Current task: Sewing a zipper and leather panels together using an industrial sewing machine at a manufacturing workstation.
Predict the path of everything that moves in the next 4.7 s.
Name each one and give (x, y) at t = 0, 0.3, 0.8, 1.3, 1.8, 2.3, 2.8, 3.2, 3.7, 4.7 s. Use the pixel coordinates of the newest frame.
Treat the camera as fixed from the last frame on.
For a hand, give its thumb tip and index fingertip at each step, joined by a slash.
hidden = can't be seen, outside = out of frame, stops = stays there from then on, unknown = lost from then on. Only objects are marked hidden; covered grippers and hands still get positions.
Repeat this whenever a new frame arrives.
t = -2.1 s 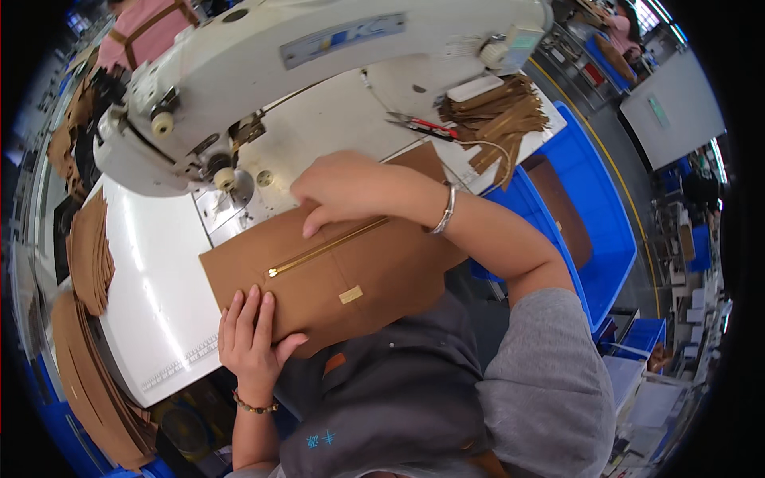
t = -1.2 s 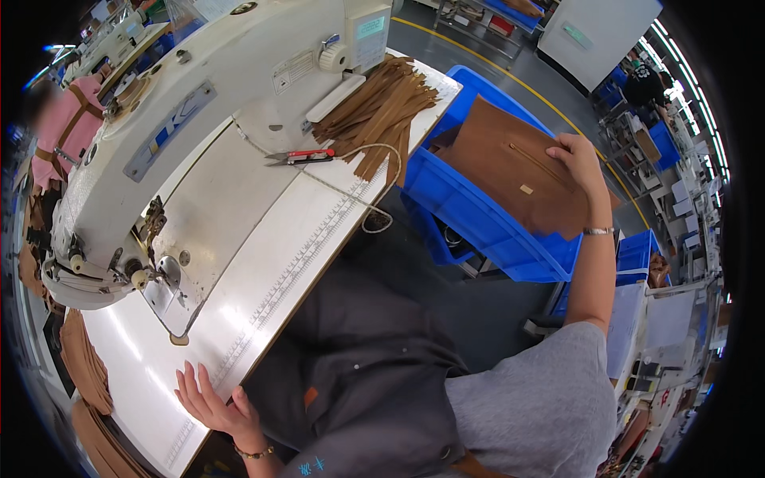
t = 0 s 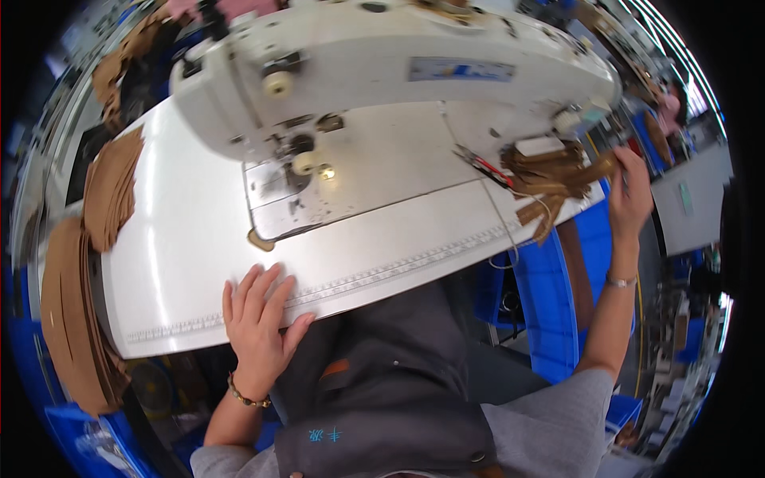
brown zipper with gold teeth: (588, 174) (488, 252) (323, 281) (329, 277) (330, 275) (335, 278) (341, 271) (345, 277) (352, 269) (352, 267)
small brown rectangular fabric piece: hidden hidden hidden hidden (113, 183) (114, 185) (127, 184) (233, 267) (290, 257) (321, 264)
left hand: (307, 312)/(286, 282) (269, 243)/(260, 210) (277, 211)/(283, 178) (263, 180)/(271, 156) (110, 196)/(108, 191) (103, 220)/(105, 219) (107, 200)/(119, 190) (197, 279)/(189, 264) (265, 286)/(261, 277) (283, 267)/(281, 265)
right hand: (619, 162)/(618, 147) (507, 217)/(495, 206) (338, 261)/(325, 257) (333, 253)/(319, 249) (332, 246)/(320, 240) (330, 244)/(321, 240) (337, 240)/(323, 234) (336, 247)/(311, 237) (342, 238)/(324, 222) (343, 222)/(323, 209)

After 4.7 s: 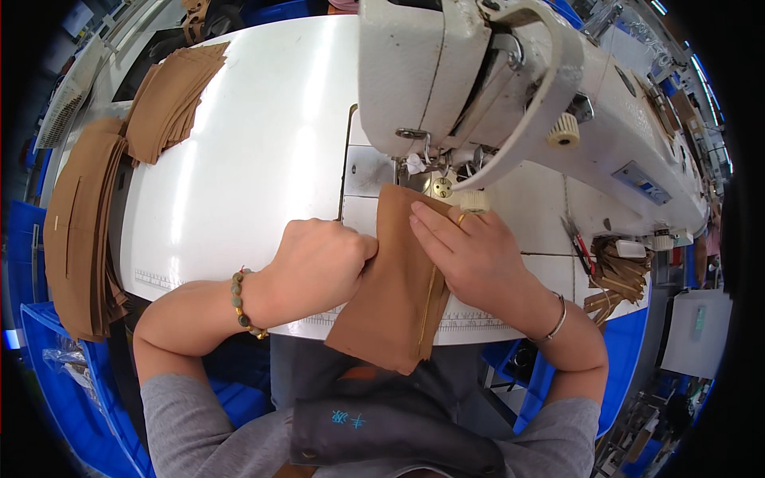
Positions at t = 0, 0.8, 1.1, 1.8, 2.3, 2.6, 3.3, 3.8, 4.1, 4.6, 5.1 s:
brown zipper with gold teeth: (430, 299) (431, 277) (433, 280) (443, 260) (436, 266) (431, 270) (416, 281) (412, 262) (407, 253) stops
small brown rectangular fabric piece: (397, 281) (401, 286) (400, 287) (412, 261) (424, 251) (422, 253) (425, 259) (429, 273) stops
left hand: (351, 265)/(349, 262) (372, 249)/(394, 203) (377, 259)/(399, 205) (374, 254)/(390, 211) (363, 364)/(376, 336) (364, 353)/(382, 330) (384, 272)/(393, 212) (393, 280)/(391, 201) (387, 280)/(390, 202) (385, 275)/(389, 202) (390, 268)/(385, 200)
right hand: (438, 247)/(424, 225) (429, 230)/(412, 203) (431, 234)/(416, 208) (443, 205)/(417, 179) (426, 330)/(396, 306) (420, 361)/(404, 331) (422, 258)/(413, 235) (418, 251)/(405, 220) (420, 237)/(408, 211) (419, 248)/(404, 213) (418, 249)/(406, 209)

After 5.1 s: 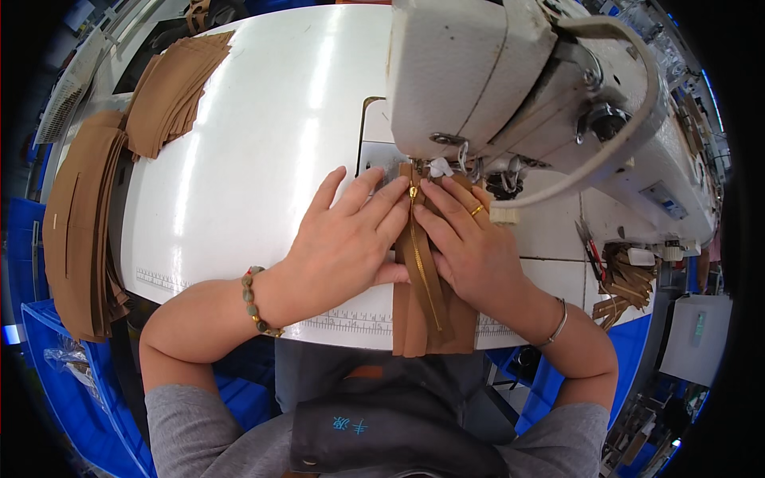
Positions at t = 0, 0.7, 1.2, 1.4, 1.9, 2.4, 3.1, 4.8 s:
small brown rectangular fabric piece: (439, 275) (444, 277) (448, 277) (448, 271) (452, 253) (452, 256) (444, 268) (452, 323)
large brown leather panel with slot: (75, 221) (75, 221) (75, 221) (75, 221) (75, 221) (75, 221) (75, 221) (354, 322)
left hand: (402, 270)/(399, 199) (403, 278)/(410, 205) (406, 266)/(413, 195) (410, 266)/(417, 198) (394, 287)/(418, 250) (395, 320)/(419, 281) (407, 365)/(414, 307) (406, 376)/(443, 302)
right hand: (431, 250)/(420, 209) (440, 259)/(431, 215) (437, 247)/(431, 205) (448, 255)/(445, 223) (419, 347)/(413, 330) (417, 355)/(411, 344) (414, 282)/(414, 207) (417, 275)/(419, 211)

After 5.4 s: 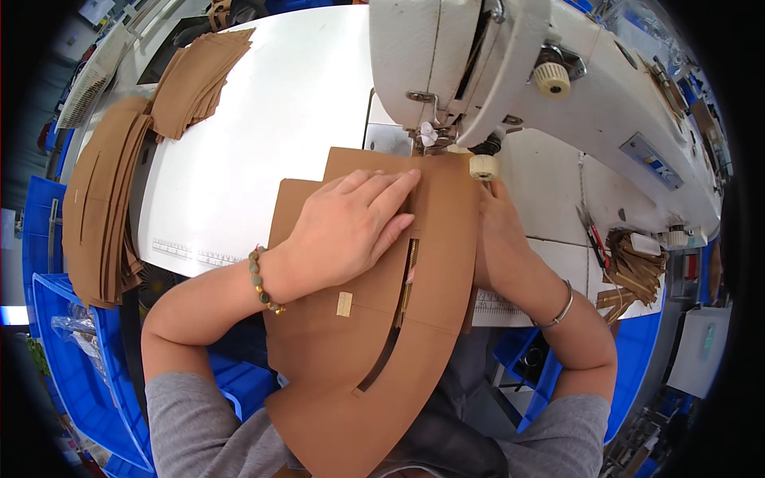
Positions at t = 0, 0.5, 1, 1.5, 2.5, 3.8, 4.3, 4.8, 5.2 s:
brown zipper with gold teeth: (410, 269) (412, 262) (416, 242) (417, 235) stops
large brown leather panel with slot: (377, 305) (378, 297) (384, 251) (386, 240) (387, 243) (382, 241) stops
left hand: (398, 227)/(409, 176) (398, 208)/(414, 168) (401, 154)/(402, 131) (395, 191)/(400, 151) (391, 199)/(414, 170) (399, 197)/(413, 172) (404, 208)/(413, 172) stops
right hand: (427, 241)/(421, 194) (434, 242)/(428, 195) (425, 253)/(421, 189) (417, 261)/(419, 189) (416, 266)/(421, 190) (464, 230)/(450, 195) (420, 235)/(429, 181) stops

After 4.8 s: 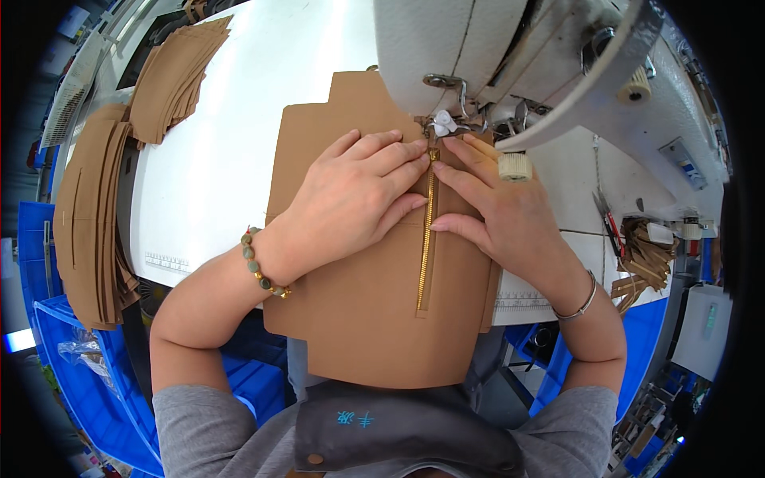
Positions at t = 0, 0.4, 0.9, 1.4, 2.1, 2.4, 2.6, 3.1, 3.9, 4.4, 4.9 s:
brown zipper with gold teeth: (427, 233) (426, 231) (425, 230) (427, 225) (427, 229) (427, 228) (426, 228) (429, 214) (428, 208) (431, 203) (432, 212)
small brown rectangular fabric piece: (491, 296) (490, 298) (489, 296) (495, 257) (492, 291) (492, 291) (491, 295) (494, 286) (493, 279) (496, 275) (457, 295)
large brown leather panel with slot: (387, 235) (388, 233) (387, 232) (388, 228) (388, 231) (389, 230) (388, 231) (390, 221) (389, 218) stops
left hand: (414, 198)/(424, 157) (414, 200)/(422, 157) (412, 198)/(421, 157) (414, 196)/(421, 155) (410, 206)/(431, 175) (412, 216)/(427, 174) (413, 233)/(420, 171) (417, 222)/(422, 157) (419, 213)/(418, 148) (418, 221)/(419, 149) (373, 312)/(407, 273)
right hand: (433, 230)/(439, 167) (431, 229)/(440, 171) (431, 227)/(441, 174) (525, 122)/(519, 113) (442, 193)/(437, 161) (436, 211)/(434, 167) (434, 231)/(437, 173) (434, 219)/(438, 159) (433, 210)/(439, 153) (456, 177)/(461, 155) (482, 289)/(492, 284)

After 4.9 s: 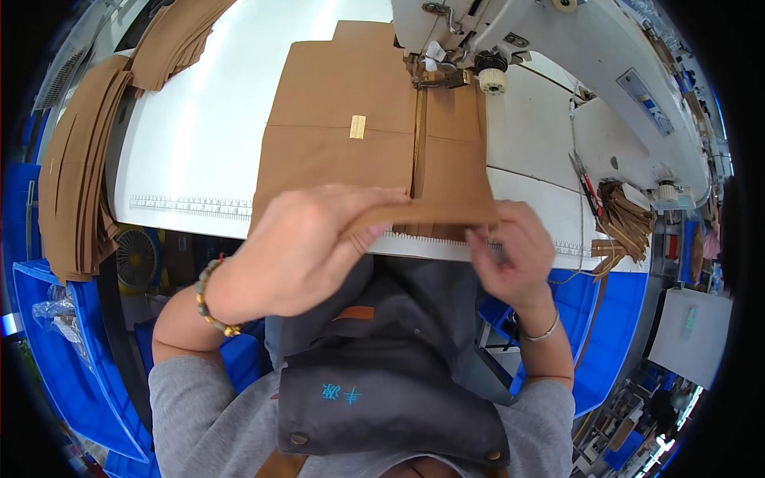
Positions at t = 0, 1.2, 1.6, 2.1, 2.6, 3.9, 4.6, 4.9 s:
brown zipper with gold teeth: (420, 143) (419, 139) (420, 142) (419, 143) (417, 145) (417, 143) (418, 143) (422, 120)
small brown rectangular fabric piece: (442, 232) hidden (483, 156) (483, 163) (483, 159) hidden hidden hidden
large brown leather panel with slot: (380, 137) (379, 143) (379, 144) (377, 145) (376, 143) (376, 145) (375, 141) (379, 118)
left hand: (361, 235)/(395, 199) (370, 256)/(401, 209) (380, 270)/(409, 222) (404, 301)/(407, 228) (384, 252)/(404, 210) (397, 244)/(403, 146) (401, 236)/(408, 139) (404, 204)/(409, 112)
right hand: (467, 228)/(477, 219) (420, 262)/(418, 239) (422, 271)/(421, 245) (471, 265)/(484, 245) (426, 253)/(422, 226) (418, 223)/(427, 153) (419, 218)/(428, 146) (421, 194)/(430, 128)

